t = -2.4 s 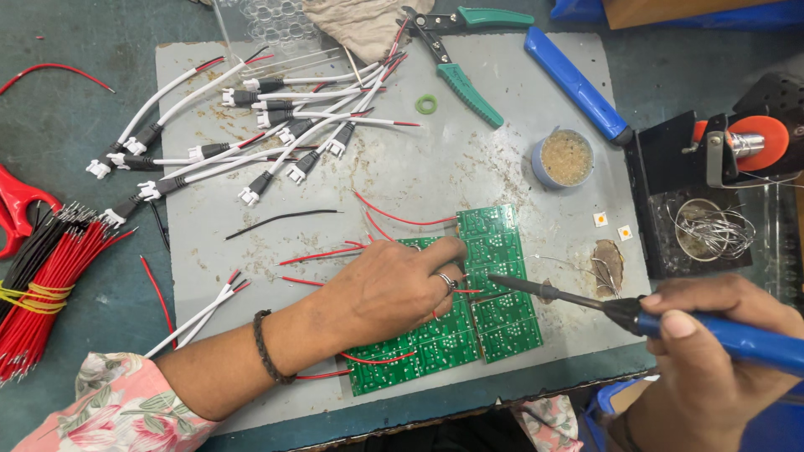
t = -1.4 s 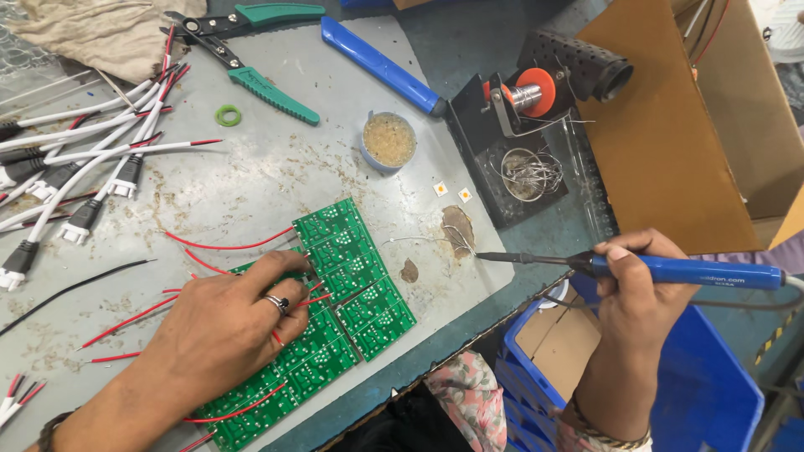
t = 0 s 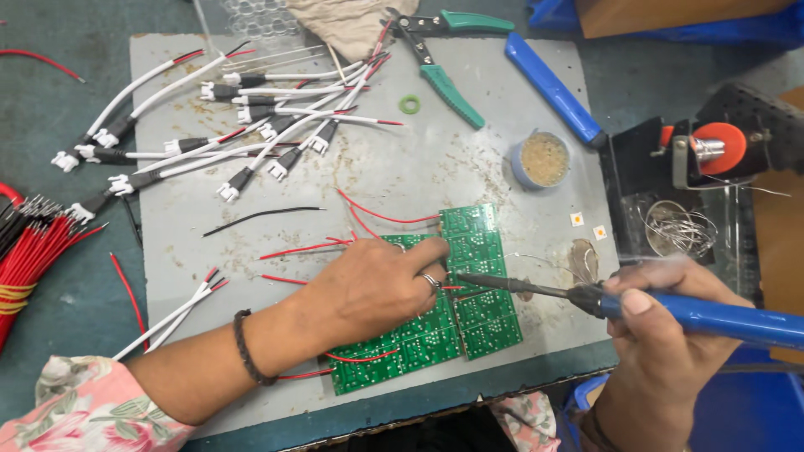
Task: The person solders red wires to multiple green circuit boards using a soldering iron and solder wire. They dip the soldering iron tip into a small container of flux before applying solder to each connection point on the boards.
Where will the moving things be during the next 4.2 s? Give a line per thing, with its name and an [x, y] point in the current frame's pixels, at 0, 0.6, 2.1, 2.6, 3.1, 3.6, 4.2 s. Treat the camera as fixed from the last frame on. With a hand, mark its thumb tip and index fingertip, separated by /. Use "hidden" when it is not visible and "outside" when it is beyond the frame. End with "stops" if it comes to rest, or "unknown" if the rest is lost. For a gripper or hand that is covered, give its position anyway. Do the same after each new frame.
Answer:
blue soldering iron: [634, 308] [622, 297] [660, 303] [691, 331] [699, 348] [698, 341] [685, 338]
green circuit board panel: [474, 246] [474, 246] [474, 246] [474, 246] [479, 234] [471, 227] [471, 227]
short red wire: [447, 288] [450, 289] [451, 287] [445, 281] [451, 258] [473, 266] [433, 305]
short red wire: hidden hidden hidden hidden [428, 279] [437, 288] [401, 341]
left hand: [422, 291]/[417, 282] [422, 291]/[416, 282] [420, 292]/[416, 284] [428, 289]/[418, 278] [433, 279]/[448, 261] [439, 286]/[458, 269] [433, 314]/[427, 307]
right hand: [638, 297]/[622, 295] [626, 279]/[612, 278] [681, 293]/[659, 293] [707, 332]/[699, 336] [698, 338]/[704, 346] [724, 341]/[701, 342] [711, 346]/[687, 350]

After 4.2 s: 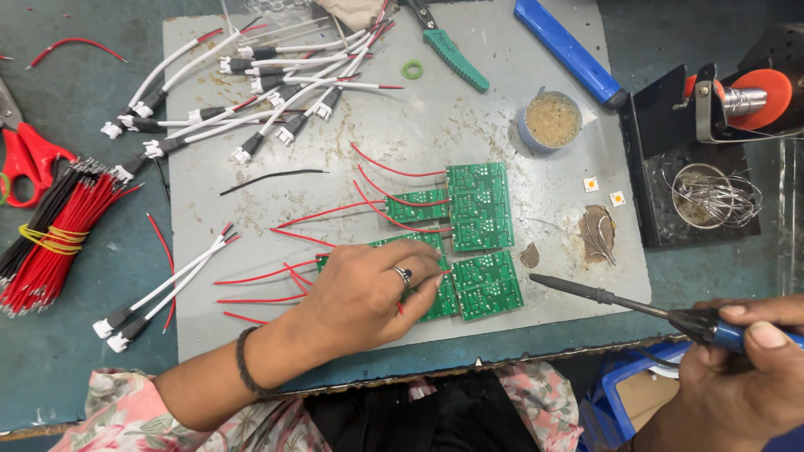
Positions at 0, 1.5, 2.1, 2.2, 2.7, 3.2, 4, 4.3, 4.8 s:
blue soldering iron: [731, 336] outside outside outside outside outside outside outside [724, 291]
short red wire: [436, 275] [456, 272] [454, 276] [454, 276] [453, 278] [455, 275] [457, 272] hidden hidden
short red wire: [401, 308] [413, 297] [411, 297] [412, 297] [412, 300] [412, 298] [415, 303] [415, 306] [424, 308]
right hand: [762, 347]/[733, 349] outside outside outside outside outside outside outside [749, 278]/[711, 288]

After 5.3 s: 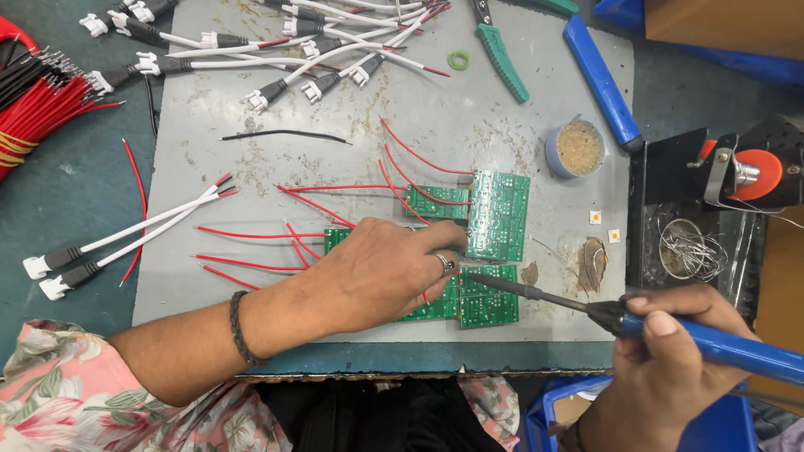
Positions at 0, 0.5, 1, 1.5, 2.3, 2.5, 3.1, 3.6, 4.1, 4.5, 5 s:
blue soldering iron: [653, 330] [638, 323] [655, 328] [662, 328] [634, 316] [641, 319] [666, 328] [694, 350] [740, 377] [772, 395] [763, 394]
short red wire: [425, 299] [425, 299] [426, 299] [428, 297] [430, 298] [431, 298] [431, 298] [429, 297] [425, 291] [422, 286] [439, 270]
left hand: [440, 283]/[428, 273] [436, 282]/[416, 277] [439, 282]/[424, 274] [440, 282]/[422, 275] [436, 277]/[431, 269] [437, 277]/[432, 270] [436, 278]/[435, 271] [434, 285]/[431, 276] [442, 283]/[442, 268] [450, 276]/[450, 264] [420, 284]/[444, 267]
right hand: [664, 313]/[651, 315] [642, 306]/[631, 303] [668, 315]/[655, 311] [675, 317]/[664, 314] [637, 299]/[627, 298] [651, 304]/[640, 302] [682, 317]/[674, 324] [722, 349]/[701, 342] [757, 377]/[731, 369] [782, 382]/[757, 381] [773, 381]/[751, 380]

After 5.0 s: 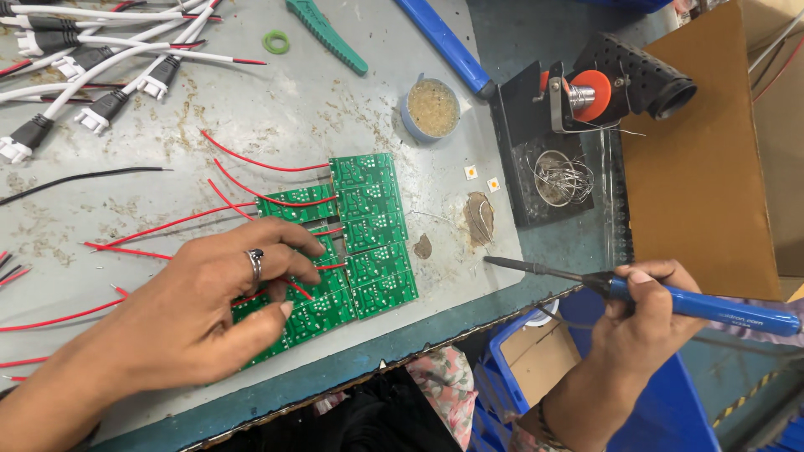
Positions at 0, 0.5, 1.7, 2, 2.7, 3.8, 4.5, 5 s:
blue soldering iron: [638, 293] [642, 294] [552, 274] [532, 281] [505, 287] [505, 292] [506, 291] [516, 288]
short red wire: [299, 290] [258, 331] hidden hidden hidden hidden hidden hidden
left hand: [280, 314]/[304, 285] [295, 296]/[301, 282] [325, 310]/[314, 302] [325, 313]/[315, 302] [318, 315]/[317, 297] [316, 318]/[309, 306] [325, 315]/[302, 315] [321, 315]/[312, 307]
right hand: [643, 278]/[627, 283] [654, 278]/[633, 282] [567, 261]/[550, 267] [546, 271]/[532, 274] [507, 272]/[499, 271] [506, 278]/[498, 277] [509, 276]/[505, 280] [525, 269]/[524, 274]

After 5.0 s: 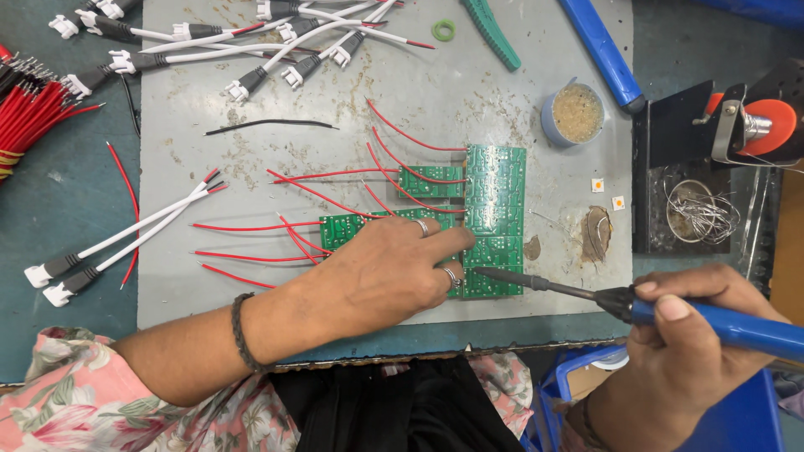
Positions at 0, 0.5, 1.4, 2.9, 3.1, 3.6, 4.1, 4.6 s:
blue soldering iron: [660, 314] [645, 310] [693, 322] hidden hidden hidden hidden hidden
short black wire: [270, 121] [270, 121] [270, 121] [270, 121] [270, 121] [270, 121] [270, 121] [268, 96]
left hand: [445, 285]/[437, 275] [447, 290]/[435, 283] [440, 294]/[431, 286] [433, 288]/[445, 270] [426, 279]/[433, 267] [426, 275]/[426, 265] [426, 267]/[423, 256] [227, 93]/[227, 88]
right hand: [680, 297]/[670, 303] [659, 293]/[645, 296] [716, 315]/[723, 324] outside [797, 276]/[783, 274] [586, 272]/[618, 264] [580, 261]/[605, 254] [577, 265]/[594, 255]

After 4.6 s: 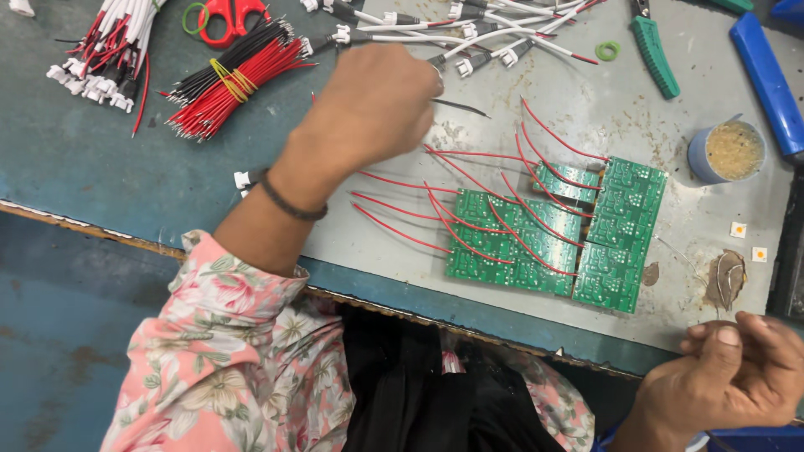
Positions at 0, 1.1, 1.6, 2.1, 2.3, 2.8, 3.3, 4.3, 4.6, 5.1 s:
short black wire: [455, 104] [529, 95] [528, 133] [511, 158] [512, 163] [504, 175] [518, 165] hidden hidden hidden
left hand: [419, 99]/[419, 95] [520, 129]/[533, 72] [521, 139]/[542, 121] [534, 168]/[539, 158] [533, 175]/[535, 167] [530, 180]/[533, 172] [544, 178]/[542, 170] [614, 223]/[615, 206] [778, 108]/[768, 81] [710, 88]/[698, 71]
right hand: [728, 330]/[755, 325] [734, 341]/[744, 340] [586, 288]/[630, 230] [568, 266]/[598, 204] [571, 271]/[599, 210] [578, 290]/[597, 233] outside outside outside outside

